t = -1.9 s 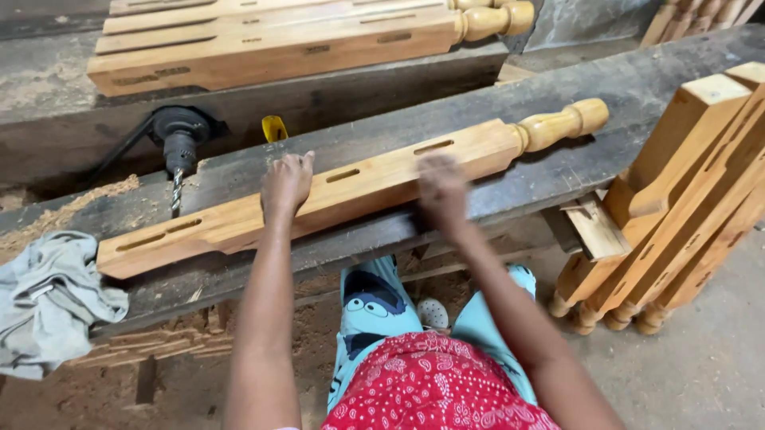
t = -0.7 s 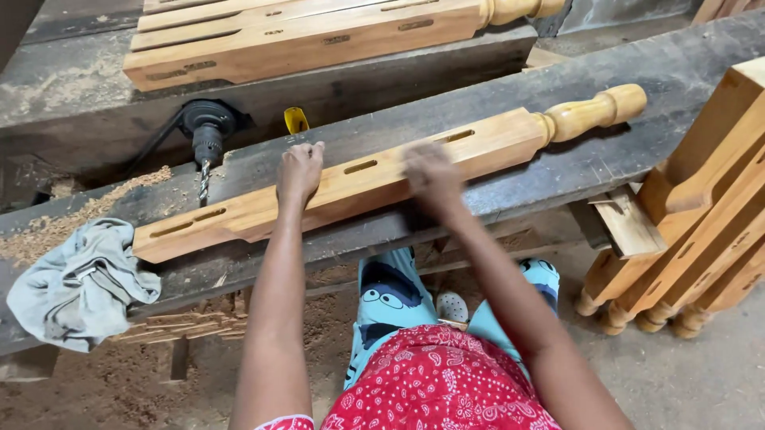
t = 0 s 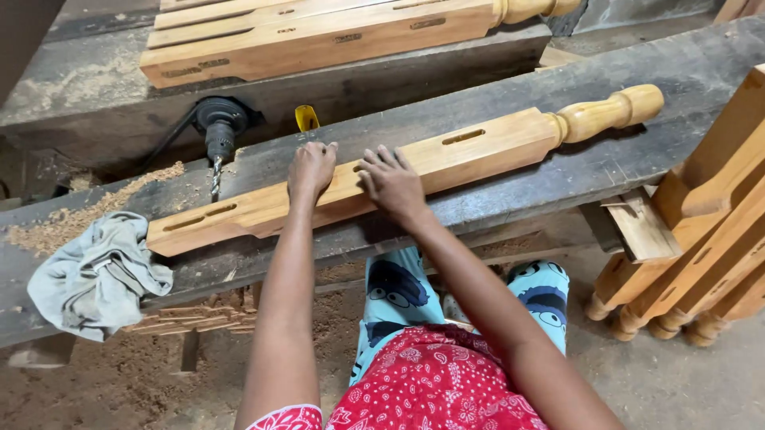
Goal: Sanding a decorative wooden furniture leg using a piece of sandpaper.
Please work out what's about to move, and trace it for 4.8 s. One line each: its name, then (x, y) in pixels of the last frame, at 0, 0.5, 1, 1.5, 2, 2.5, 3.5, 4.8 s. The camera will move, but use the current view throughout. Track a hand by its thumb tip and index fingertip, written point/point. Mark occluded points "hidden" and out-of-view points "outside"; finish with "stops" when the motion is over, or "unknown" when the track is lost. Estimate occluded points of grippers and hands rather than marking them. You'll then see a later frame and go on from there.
small folded grey sandpaper: hidden hidden hidden hidden hidden (369, 164) hidden (409, 167)
right hand: (360, 173)/(362, 159) (491, 130)/(497, 124) (430, 148)/(428, 141) (378, 165)/(383, 169) (495, 114)/(500, 108) (345, 176)/(345, 164) (489, 124)/(490, 120) (400, 171)/(398, 172)

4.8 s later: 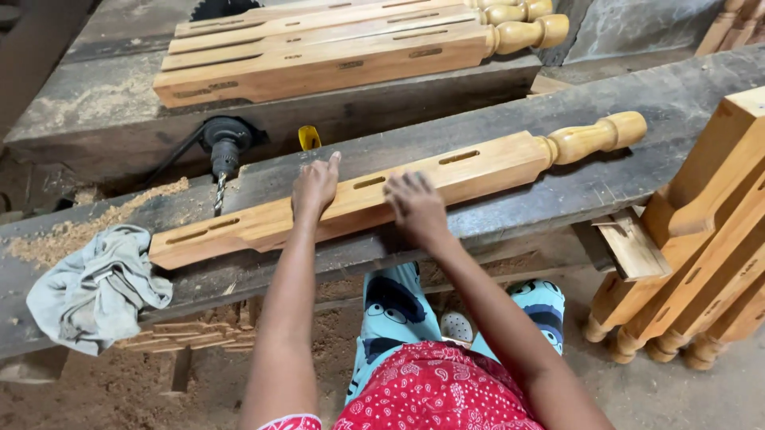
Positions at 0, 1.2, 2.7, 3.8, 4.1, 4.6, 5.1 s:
small folded grey sandpaper: (409, 185) (546, 150) hidden hidden hidden hidden (401, 162)
right hand: (400, 189)/(398, 190) (527, 152)/(527, 143) (466, 168)/(461, 164) (519, 142)/(522, 144) (402, 168)/(407, 173) (512, 142)/(514, 140) (377, 174)/(378, 164)

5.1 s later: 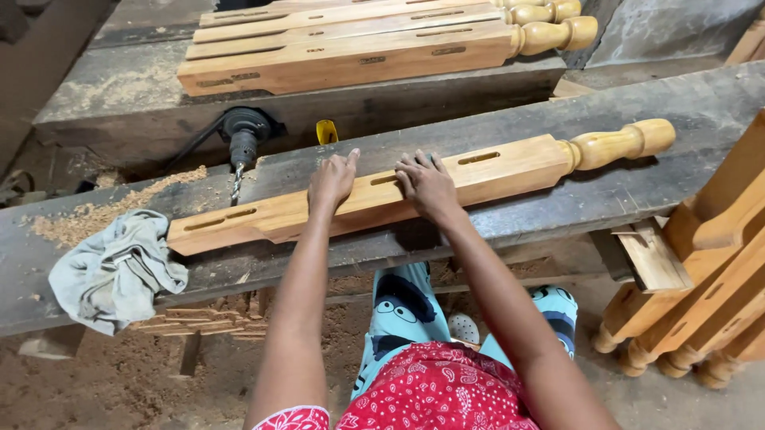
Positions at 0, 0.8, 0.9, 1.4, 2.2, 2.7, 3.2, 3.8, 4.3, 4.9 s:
small folded grey sandpaper: (422, 164) hidden hidden hidden hidden (440, 171) (492, 165) (556, 157) (546, 166) (463, 179)
right hand: (397, 175)/(398, 165) (442, 153)/(443, 153) (435, 157)/(437, 150) (524, 134)/(529, 140) (521, 140)/(523, 134) (417, 182)/(413, 171) (499, 164)/(504, 153) (530, 157)/(531, 147) (524, 168)/(522, 159) (437, 186)/(436, 174)

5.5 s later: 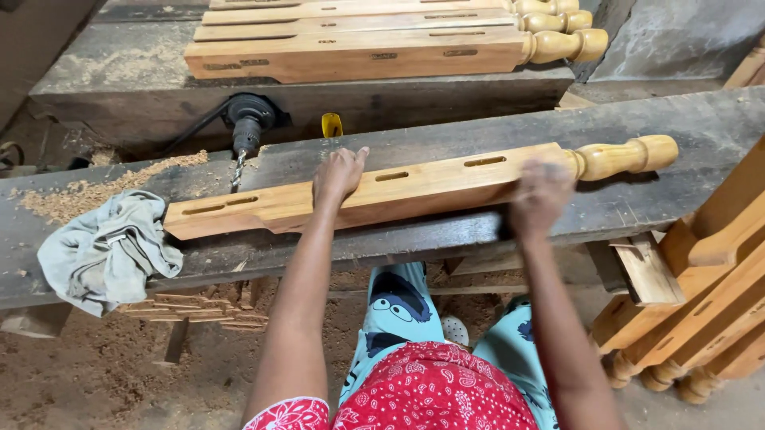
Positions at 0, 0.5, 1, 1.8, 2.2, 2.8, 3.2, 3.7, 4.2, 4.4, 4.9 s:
right hand: (535, 175)/(529, 164) (483, 179)/(479, 171) (464, 172)/(459, 166) (484, 153)/(481, 157) (426, 169)/(427, 176) (410, 168)/(405, 170) (445, 157)/(444, 155) (460, 158)/(454, 166) (488, 145)/(482, 149) (528, 138)/(530, 133) (393, 193)/(388, 182)

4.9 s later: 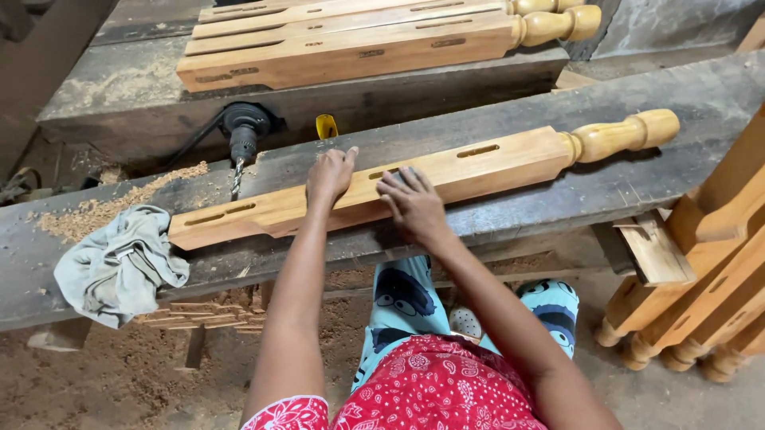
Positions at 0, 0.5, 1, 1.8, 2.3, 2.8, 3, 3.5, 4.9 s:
small folded grey sandpaper: (404, 180) (550, 154) (452, 169) (479, 155) (384, 176) (389, 177) (389, 177) hidden (275, 219)
left hand: (356, 149)/(346, 165) (354, 148)/(345, 173) (355, 148)/(347, 166) (354, 150)/(346, 166) (350, 150)/(341, 166) (357, 134)/(356, 148) (400, 120)/(388, 135) (382, 143)/(380, 165) (270, 225)/(281, 213)
right hand: (386, 194)/(381, 184) (530, 153)/(528, 149) (429, 173)/(429, 176) (456, 161)/(457, 156) (358, 190)/(360, 173) (512, 132)/(512, 130) (502, 126)/(513, 142) (503, 126)/(519, 146) (503, 133)/(516, 145)

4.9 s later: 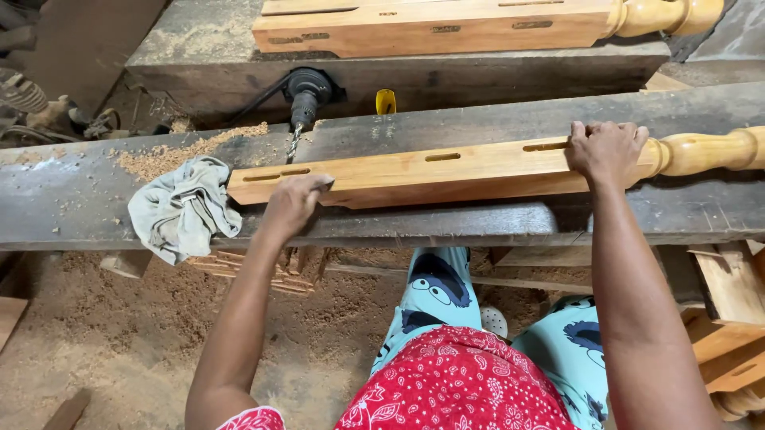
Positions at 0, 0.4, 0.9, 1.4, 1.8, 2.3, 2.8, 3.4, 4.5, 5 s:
small folded grey sandpaper: (320, 185) (317, 166) (325, 166) (333, 168) (478, 156) (364, 165) (388, 164) (436, 155) (493, 150) (313, 166)
left hand: (315, 190)/(327, 180) (327, 167)/(323, 160) (332, 137)/(326, 151) (345, 140)/(339, 152) (486, 125)/(482, 142) (366, 158)/(365, 152) (395, 141)/(393, 145) (441, 132)/(436, 137) (503, 121)/(497, 128) (317, 141)/(312, 146)

